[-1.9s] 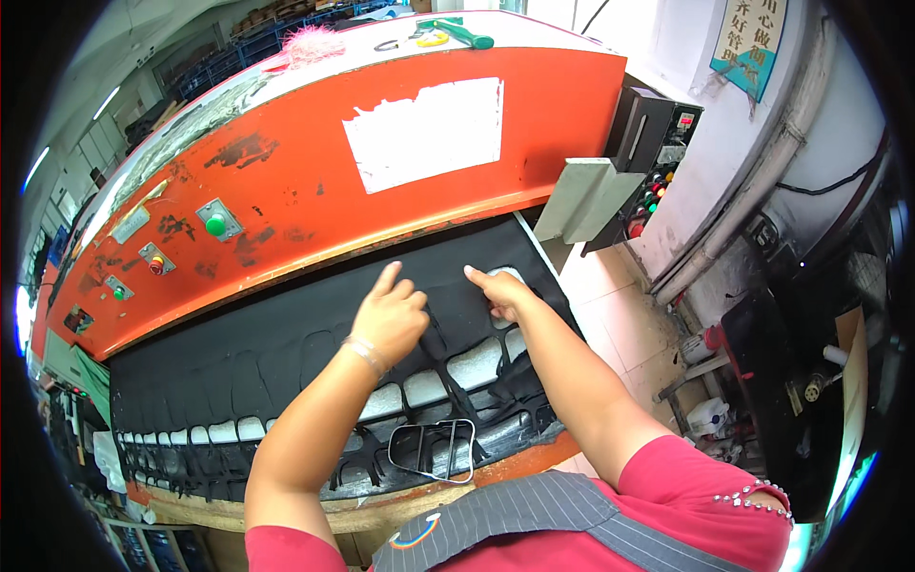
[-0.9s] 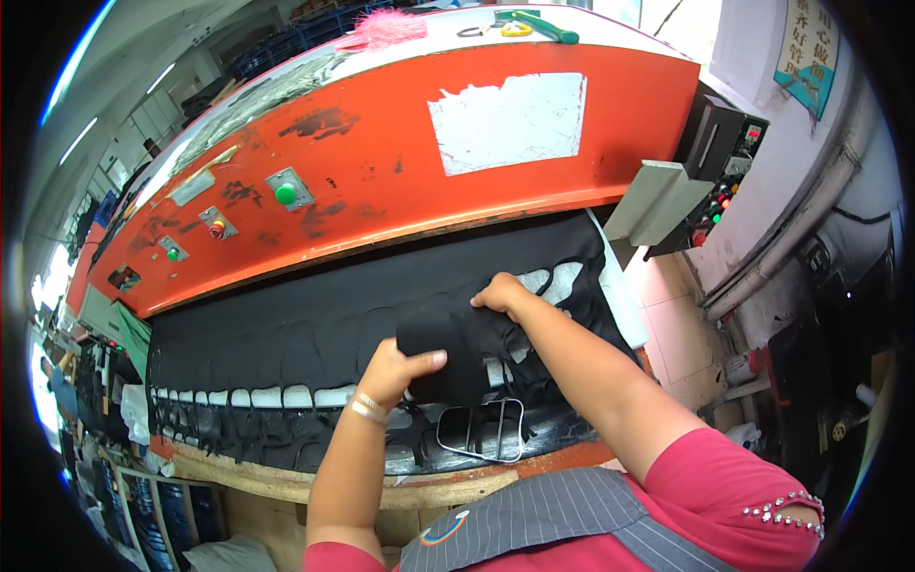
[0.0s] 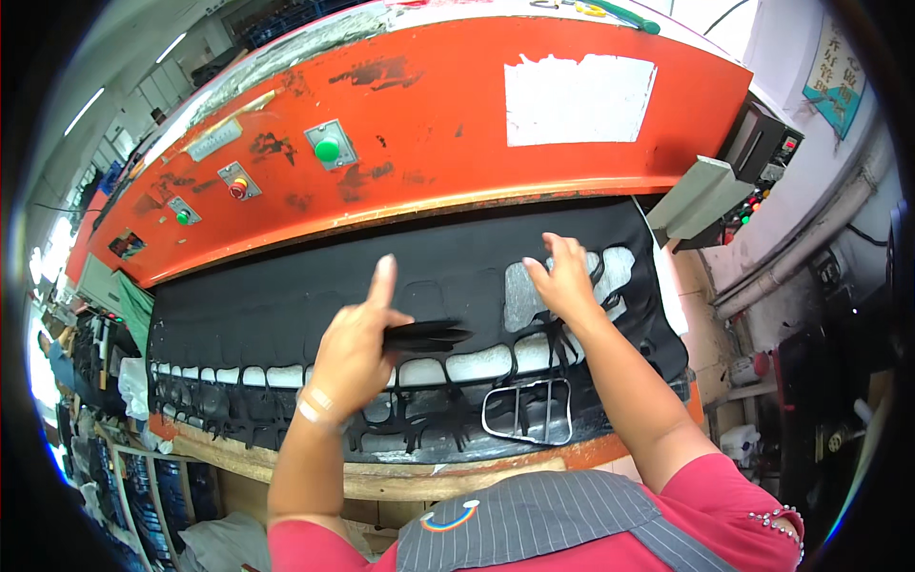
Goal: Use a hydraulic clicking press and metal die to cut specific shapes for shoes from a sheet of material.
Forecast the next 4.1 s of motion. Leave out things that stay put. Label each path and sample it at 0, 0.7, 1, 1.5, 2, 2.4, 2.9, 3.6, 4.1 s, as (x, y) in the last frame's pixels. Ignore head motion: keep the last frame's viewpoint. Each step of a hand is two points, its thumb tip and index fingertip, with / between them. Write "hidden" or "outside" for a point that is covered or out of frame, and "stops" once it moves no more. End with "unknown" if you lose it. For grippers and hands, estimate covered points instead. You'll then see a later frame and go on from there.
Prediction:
stack of black cut fabric shoe pieces: (423, 337) (454, 326) (405, 348) (460, 321) (456, 324) (412, 406) (418, 337) (306, 359) (345, 329)
left hand: (387, 351)/(398, 283) (451, 320)/(458, 319) (399, 349)/(397, 348) (453, 313)/(454, 311) (458, 316)/(459, 310) (386, 410)/(399, 401) (410, 336)/(406, 308) (295, 374)/(298, 350) (340, 334)/(346, 334)
right hand: (526, 264)/(547, 234) (498, 271)/(487, 293) (474, 306)/(499, 296) (487, 303)/(498, 290) (475, 302)/(474, 291) (431, 287)/(455, 272) (433, 321)/(419, 302) (369, 299)/(387, 305) (390, 284)/(381, 301)

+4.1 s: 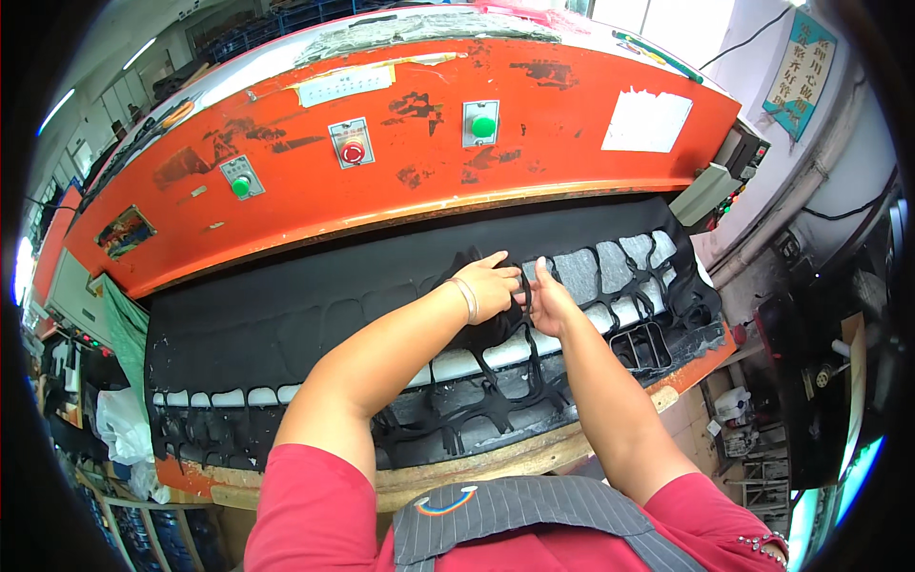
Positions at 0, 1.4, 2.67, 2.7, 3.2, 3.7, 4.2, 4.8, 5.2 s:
stack of black cut fabric shoe pieces: (486, 307) (396, 372) (346, 344) (356, 345) (332, 357) (269, 372) (367, 357) (225, 386) (306, 357)
left hand: (495, 309)/(495, 310) (385, 390)/(377, 361) (328, 348)/(338, 333) (343, 341)/(355, 333) (317, 363)/(326, 359) (267, 398)/(263, 361) (359, 369)/(352, 327) (222, 397)/(222, 372) (288, 370)/(303, 364)
right hand: (539, 255)/(511, 279) (441, 301)/(452, 295) (413, 281)/(416, 303) (415, 276)/(414, 301) (399, 300)/(434, 284) (356, 329)/(379, 320) (383, 327)/(372, 322) (320, 330)/(353, 338) (345, 301)/(346, 322)

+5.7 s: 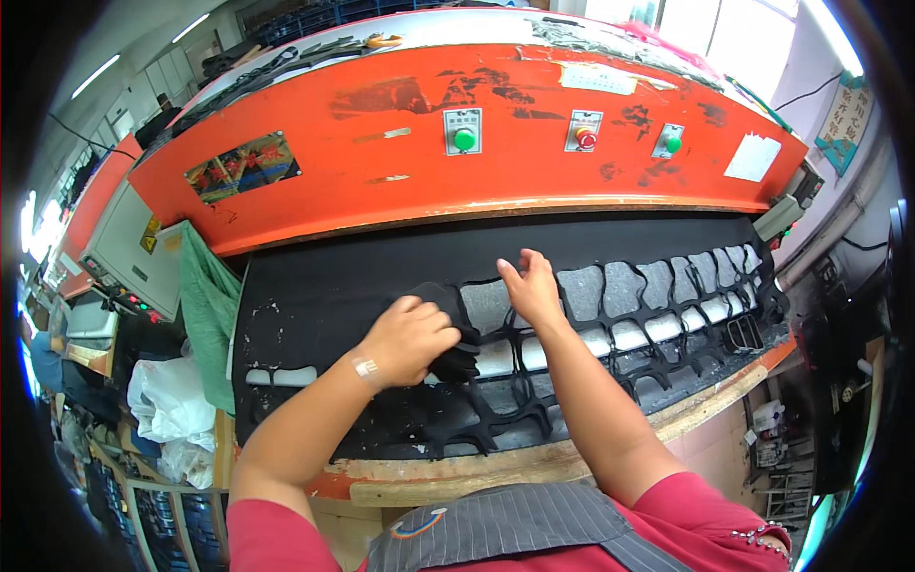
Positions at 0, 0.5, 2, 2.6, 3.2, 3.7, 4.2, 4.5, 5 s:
stack of black cut fabric shoe pieces: (448, 337) (415, 339) (440, 340) (344, 346) (290, 332) (330, 352) (233, 379) (248, 361) (267, 368)
left hand: (425, 358)/(446, 343) (412, 344)/(412, 309) (414, 353)/(428, 317) (319, 349)/(342, 342) (285, 347)/(285, 301) (314, 360)/(320, 318) (239, 390)/(213, 347) (236, 378)/(238, 340) (248, 372)/(267, 358)
right hand: (500, 261)/(528, 250) (436, 303)/(441, 310) (471, 319)/(462, 306) (390, 287)/(403, 310) (360, 285)/(394, 284) (350, 298)/(340, 310) (295, 308)/(309, 315) (295, 304)/(302, 316) (289, 301)/(318, 300)

